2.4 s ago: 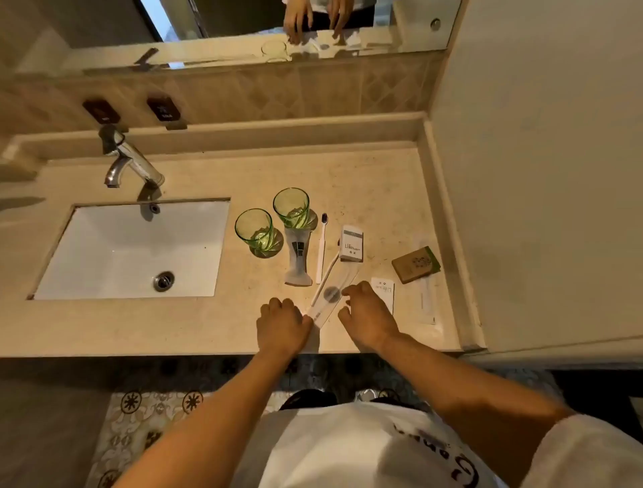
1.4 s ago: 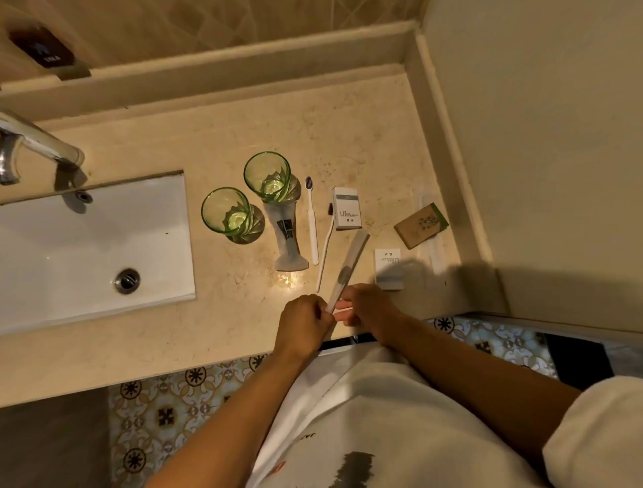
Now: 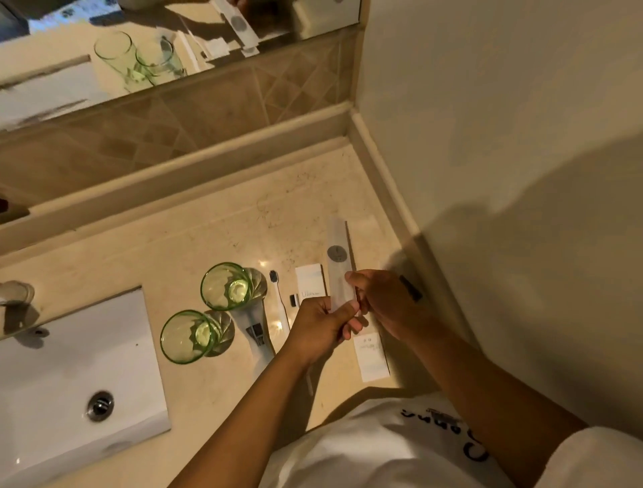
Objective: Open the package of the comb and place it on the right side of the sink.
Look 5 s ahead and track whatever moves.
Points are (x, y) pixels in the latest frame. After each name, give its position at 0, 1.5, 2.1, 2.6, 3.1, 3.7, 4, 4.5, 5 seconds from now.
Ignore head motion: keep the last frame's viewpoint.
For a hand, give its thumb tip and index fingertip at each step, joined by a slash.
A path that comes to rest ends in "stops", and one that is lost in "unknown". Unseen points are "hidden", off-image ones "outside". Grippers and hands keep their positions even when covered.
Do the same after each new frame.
long translucent packet with round grey logo: (340, 264) (344, 183) (354, 179) stops
long translucent packet with round grey logo: (408, 314) (408, 314) (408, 314) (408, 314) (408, 314) (408, 314) (409, 310) (410, 303) (409, 286)
left hand: (353, 303)/(360, 322) (332, 195)/(338, 190) (337, 185)/(346, 170) (341, 179)/(346, 165) (355, 227)/(354, 215) (400, 354)/(406, 351) (408, 362)/(403, 360) (400, 342)/(405, 323) (407, 293)/(409, 298)
right hand: (345, 277)/(346, 289) (346, 221)/(352, 203) (343, 223)/(361, 203) (343, 222)/(361, 200) (373, 262)/(379, 246) (412, 363)/(426, 346) (414, 351)/(423, 337) (416, 343)/(422, 342) (422, 322)/(419, 326)

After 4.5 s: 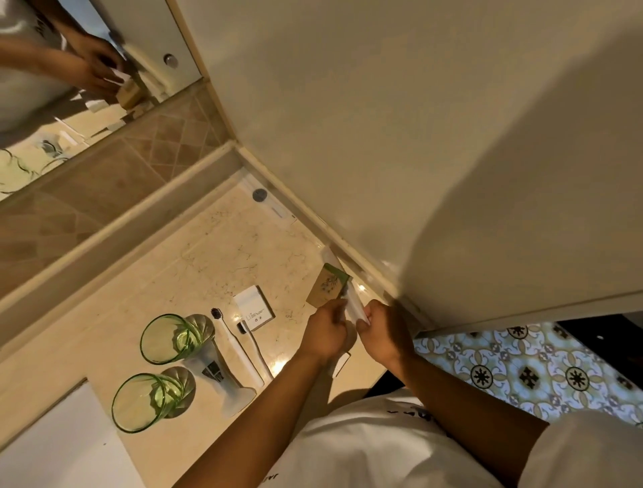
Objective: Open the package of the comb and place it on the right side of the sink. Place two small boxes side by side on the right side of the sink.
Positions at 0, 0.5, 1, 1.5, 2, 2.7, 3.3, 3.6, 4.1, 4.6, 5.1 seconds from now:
long translucent packet with round grey logo: (345, 287) (330, 271) (291, 259) (247, 224) (241, 217) (246, 218) stops
small white box: (253, 307) (253, 307) (253, 307) (253, 307) (253, 307) (253, 307) (253, 307) (253, 307) (253, 307) (251, 305) (240, 282)
left hand: (342, 323)/(343, 305) (327, 276)/(332, 281) (280, 258)/(282, 263) (239, 229)/(239, 239) (234, 217)/(233, 230) (249, 224)/(235, 205) (250, 220)/(236, 202) (248, 219)/(233, 203) (237, 261)/(235, 259) (244, 313)/(240, 304) (240, 294)/(235, 285)
right hand: (359, 318)/(365, 316) (350, 297)/(349, 301) (309, 279)/(311, 277) (259, 245)/(267, 231) (251, 235)/(260, 225) (255, 249)/(255, 226) (255, 246)/(257, 223) (255, 247)/(257, 223) (269, 279)/(265, 261) (267, 317)/(262, 292) (251, 293)/(249, 272)

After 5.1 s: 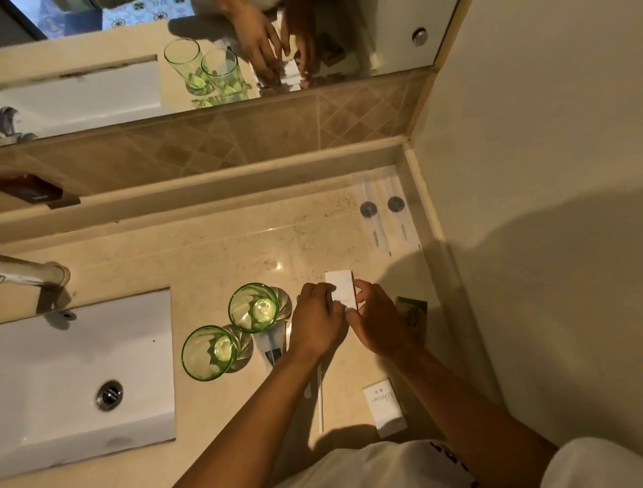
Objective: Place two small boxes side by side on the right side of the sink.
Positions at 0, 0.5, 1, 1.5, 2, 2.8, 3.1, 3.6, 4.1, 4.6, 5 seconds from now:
small white box: (341, 290) (330, 207) (330, 193) stops
small white box: (385, 408) (385, 408) (385, 408) (385, 408) (385, 408) (385, 408) (381, 388) (363, 374) (333, 276) (311, 240) (307, 213)
left hand: (336, 302)/(333, 287) (325, 213)/(325, 205) (324, 201)/(322, 191) (325, 203)/(324, 190) (324, 207)/(325, 193) (355, 384)/(359, 374) (368, 410)/(368, 405) (346, 390)/(359, 372) (313, 292)/(305, 273) (291, 237)/(290, 220) (289, 205)/(288, 198)
right hand: (345, 306)/(351, 281) (335, 227)/(337, 200) (333, 209)/(339, 186) (334, 208)/(341, 185) (340, 209)/(351, 181) (382, 375)/(383, 353) (390, 405)/(399, 369) (372, 377)/(374, 371) (341, 290)/(339, 294) (321, 247)/(318, 244) (313, 222)/(318, 213)

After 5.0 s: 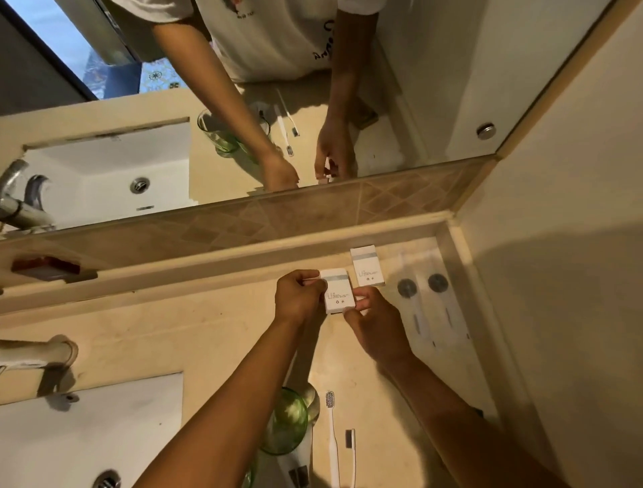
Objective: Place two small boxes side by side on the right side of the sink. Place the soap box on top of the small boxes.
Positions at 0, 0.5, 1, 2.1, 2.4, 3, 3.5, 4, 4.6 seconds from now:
small white box: (338, 290) (336, 283) (338, 281) (341, 270) (340, 268) (342, 274) stops
brown and green soap box: hidden hidden hidden hidden hidden (467, 443) (442, 453) (389, 388) (358, 271)
left hand: (320, 287)/(319, 278) (321, 280)/(319, 274) (337, 305)/(337, 283) (342, 294)/(346, 264) (359, 296)/(354, 263) (454, 455)/(441, 422) (426, 476)/(422, 444) (370, 393)/(364, 374) (349, 290)/(341, 266)
right hand: (348, 308)/(353, 296) (343, 302)/(351, 286) (367, 286)/(367, 263) (363, 290)/(363, 263) (378, 302)/(383, 276) (466, 452)/(481, 420) (454, 454)/(468, 424) (409, 381)/(408, 372) (376, 279)/(380, 272)

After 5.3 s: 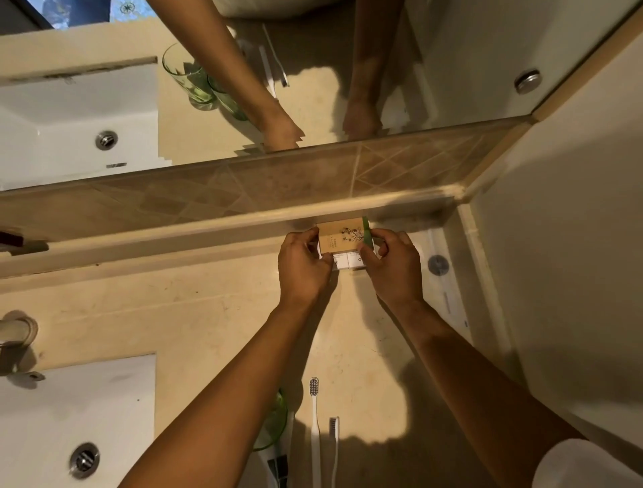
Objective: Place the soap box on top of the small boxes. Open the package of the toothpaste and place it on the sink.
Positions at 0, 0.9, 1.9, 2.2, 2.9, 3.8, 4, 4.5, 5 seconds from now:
frosted toothpaste packet with black label: (278, 470) (278, 470) (278, 470) (278, 470) outside (330, 479) (315, 445) (258, 328) (285, 289)
left hand: (328, 255)/(323, 227) (331, 256)/(318, 232) (206, 462)/(223, 445) outside outside outside/(319, 477) (297, 467)/(303, 446) (243, 297)/(253, 295) (277, 268)/(275, 272)
right hand: (364, 244)/(372, 230) (362, 243)/(371, 232) (324, 431)/(316, 417) outside outside outside/(320, 481) (305, 461)/(306, 440) (247, 333)/(256, 333) (271, 283)/(282, 288)

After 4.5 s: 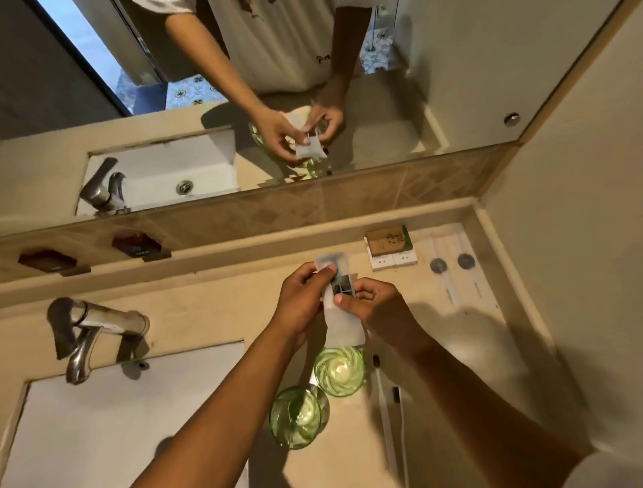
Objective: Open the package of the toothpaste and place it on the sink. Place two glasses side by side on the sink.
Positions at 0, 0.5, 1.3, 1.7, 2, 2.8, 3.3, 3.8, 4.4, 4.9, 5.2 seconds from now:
frosted toothpaste packet with black label: (340, 299) (346, 284) (347, 278) (346, 280) (349, 276) (348, 267) stops
green drinking glass: (340, 370) (340, 370) (340, 370) (340, 370) (340, 370) (340, 370) (340, 370) (329, 350) (304, 273) (302, 259) (302, 255)
left hand: (334, 270)/(338, 271) (340, 265)/(339, 268) (337, 274)/(339, 261) (336, 281)/(336, 268) (343, 277)/(339, 266) (331, 286)/(331, 279) (309, 379)/(321, 360) (300, 360)/(314, 342) (284, 291)/(286, 278) (284, 275)/(286, 267) (285, 272)/(286, 264)
right hand: (337, 296)/(341, 300) (338, 276)/(345, 281) (352, 277)/(352, 264) (353, 277)/(350, 265) (356, 273)/(354, 263) (361, 291)/(357, 281) (360, 395)/(353, 360) (336, 374)/(337, 352) (303, 294)/(308, 267) (309, 276)/(321, 256) (310, 271)/(320, 251)

